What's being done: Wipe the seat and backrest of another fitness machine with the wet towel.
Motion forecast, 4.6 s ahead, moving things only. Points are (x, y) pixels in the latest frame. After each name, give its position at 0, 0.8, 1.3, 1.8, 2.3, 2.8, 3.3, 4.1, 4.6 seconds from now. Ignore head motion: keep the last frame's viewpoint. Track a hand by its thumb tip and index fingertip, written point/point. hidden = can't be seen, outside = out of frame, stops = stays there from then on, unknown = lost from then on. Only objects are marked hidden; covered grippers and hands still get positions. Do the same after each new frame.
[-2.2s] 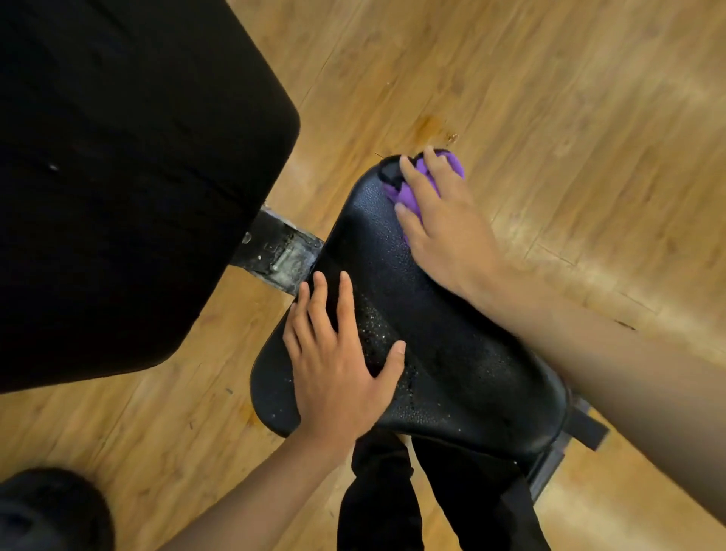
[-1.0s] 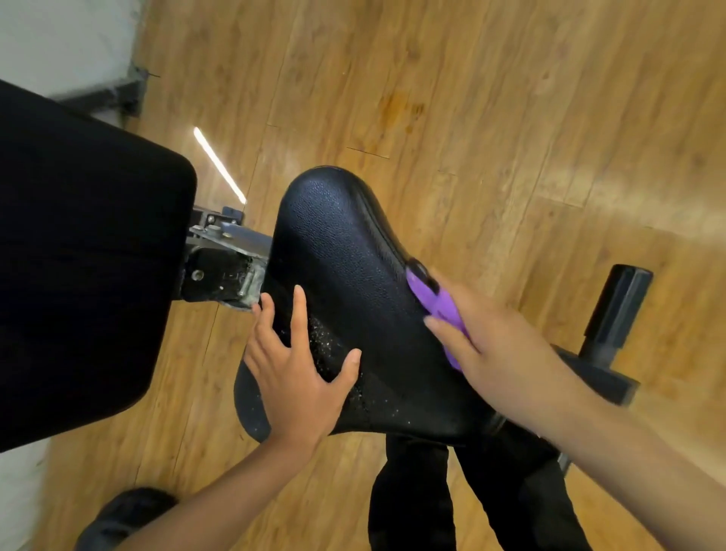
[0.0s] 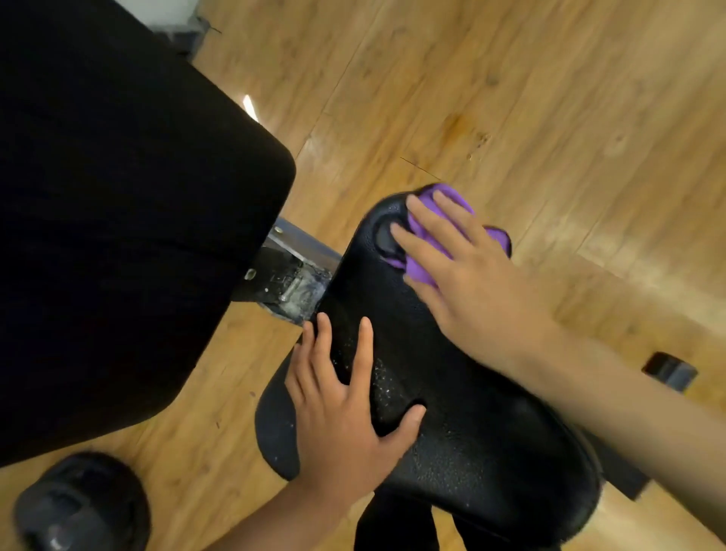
purple towel with black trim: (437, 231) (389, 201) (436, 273) (495, 377) (554, 422) (553, 430) (545, 395) (536, 436) (556, 543)
left hand: (415, 387)/(362, 316) (418, 381)/(362, 311) (413, 383)/(357, 320) (407, 387)/(355, 314) (409, 383)/(358, 312) (405, 387)/(360, 316) (409, 396)/(364, 320) (415, 387)/(389, 320) (420, 419)/(411, 367)
right hand: (406, 273)/(400, 230) (370, 212)/(383, 198) (384, 320)/(379, 275) (470, 430)/(460, 362) (522, 461)/(545, 388) (528, 456)/(540, 392) (537, 414)/(540, 361) (537, 461)/(533, 388) (511, 544)/(555, 509)

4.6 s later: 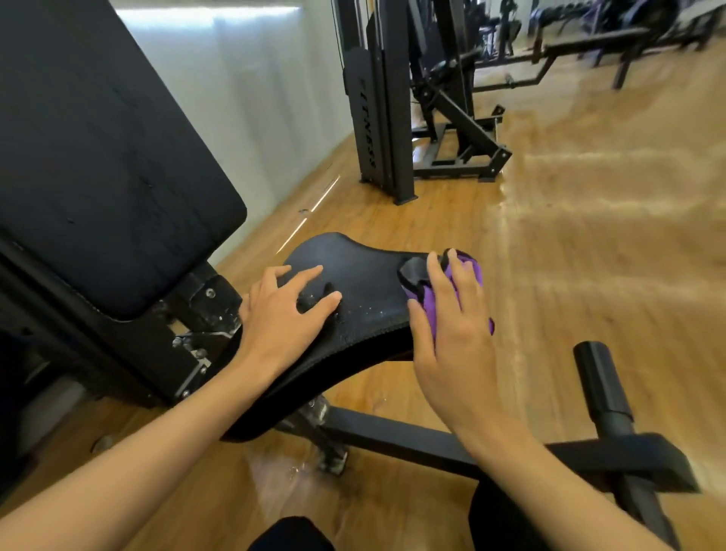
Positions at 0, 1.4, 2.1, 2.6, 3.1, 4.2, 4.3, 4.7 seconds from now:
purple towel with black trim: (442, 290) (434, 292) (440, 292) (440, 290) (419, 319) (338, 361) (391, 339) (319, 367)
left hand: (336, 288)/(323, 263) (309, 340)/(322, 303) (309, 341)/(322, 304) (307, 346)/(321, 310) (306, 338)/(318, 302) (293, 339)/(315, 305) (294, 342)/(317, 308) (290, 348)/(310, 312)
right hand: (412, 298)/(422, 263) (385, 301)/(392, 267) (438, 279)/(436, 249) (430, 281)/(443, 252) (383, 328)/(388, 288) (363, 387)/(299, 411) (413, 348)/(344, 378) (334, 394)/(276, 403)

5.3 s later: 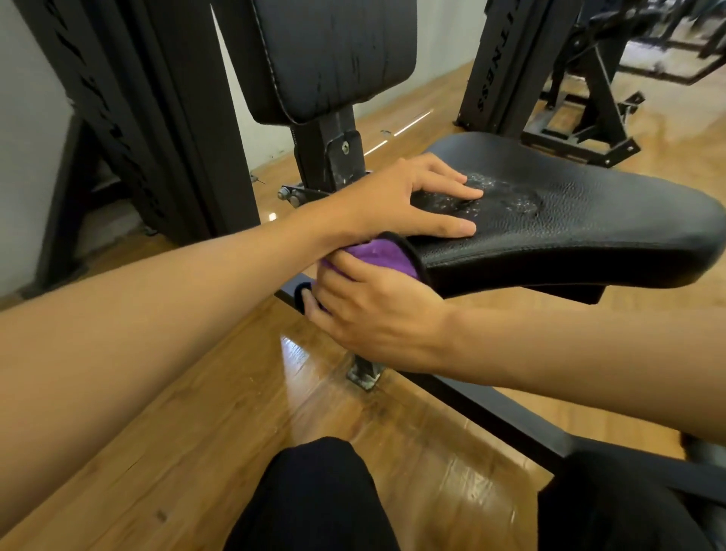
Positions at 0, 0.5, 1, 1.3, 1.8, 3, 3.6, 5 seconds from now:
purple towel with black trim: (369, 264) (387, 281) (449, 261) (667, 254) (449, 262) (605, 253) (665, 209) (628, 190)
left hand: (464, 224)/(477, 194) (458, 230)/(470, 200) (462, 229)/(477, 198) (480, 236)/(492, 201) (470, 223)/(483, 195) (449, 232)/(465, 205) (472, 235)/(479, 204) (468, 223)/(458, 206)
right hand: (346, 308)/(319, 276) (381, 318)/(335, 298) (441, 302)/(380, 297) (647, 286)/(587, 257) (458, 301)/(377, 301) (599, 287)/(543, 258) (689, 210)/(666, 217) (549, 196)/(559, 170)

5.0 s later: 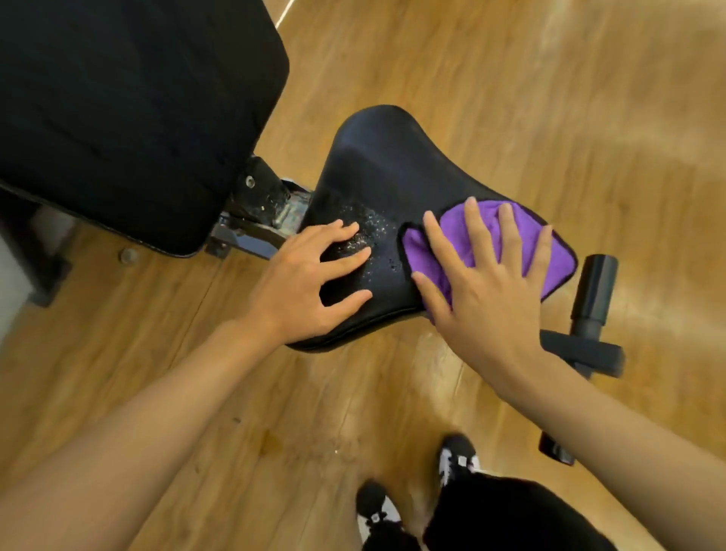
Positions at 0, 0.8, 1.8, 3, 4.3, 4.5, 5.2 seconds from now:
purple towel with black trim: (485, 250) (479, 243) (483, 230) (422, 204) (405, 152) (450, 254) (404, 142)
left hand: (364, 288)/(361, 251) (218, 130)/(217, 65) (231, 128)/(227, 77) (231, 140)/(232, 85) unknown
right hand: (421, 267)/(439, 216) (452, 284)/(428, 217) (451, 257)/(428, 208) (426, 211)/(404, 181) (370, 141)/(366, 120) (411, 268)/(393, 235) (350, 135)/(369, 104)

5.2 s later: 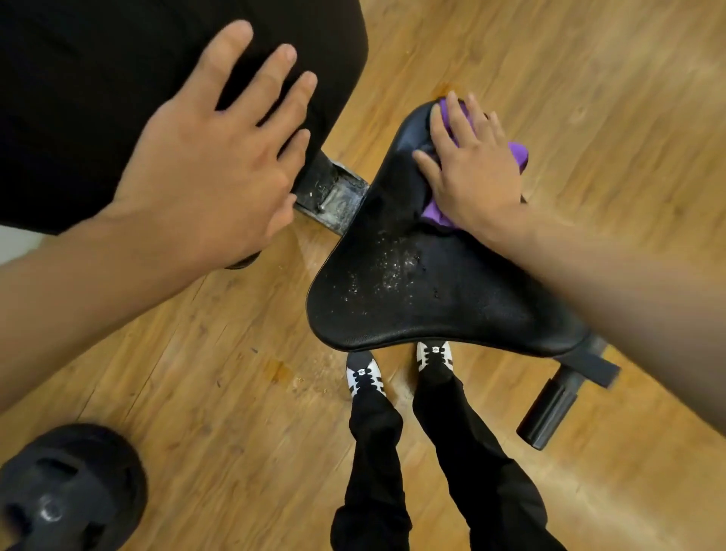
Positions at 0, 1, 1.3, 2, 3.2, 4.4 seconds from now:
purple towel with black trim: (470, 165) (440, 143) (456, 292) (388, 216) (351, 310) (461, 156)
right hand: (415, 151)/(441, 108) (394, 129)/(403, 101) (414, 311)/(402, 269) (350, 203)/(356, 171) (343, 329)/(313, 301) (432, 164)/(433, 124)

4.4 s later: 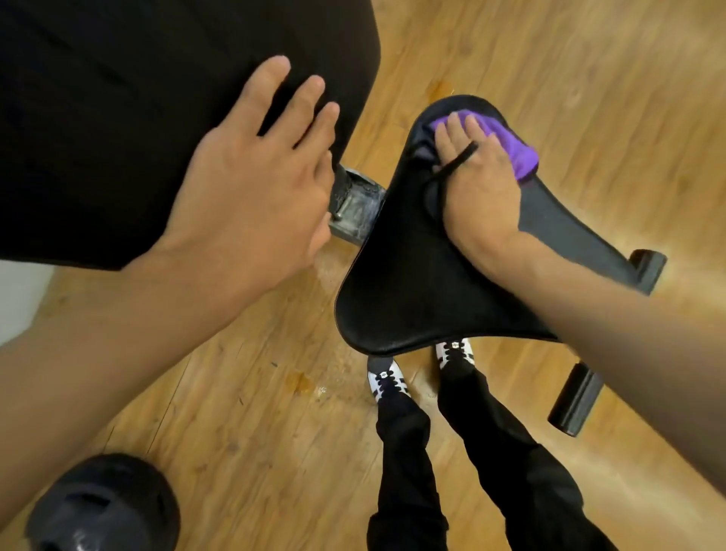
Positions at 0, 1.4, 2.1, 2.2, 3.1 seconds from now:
purple towel with black trim: (482, 148) (536, 256) (476, 141) (465, 151) hidden
right hand: (454, 159)/(450, 119) (459, 290)/(484, 223) (421, 159)/(418, 118) (400, 174)/(406, 129) unknown

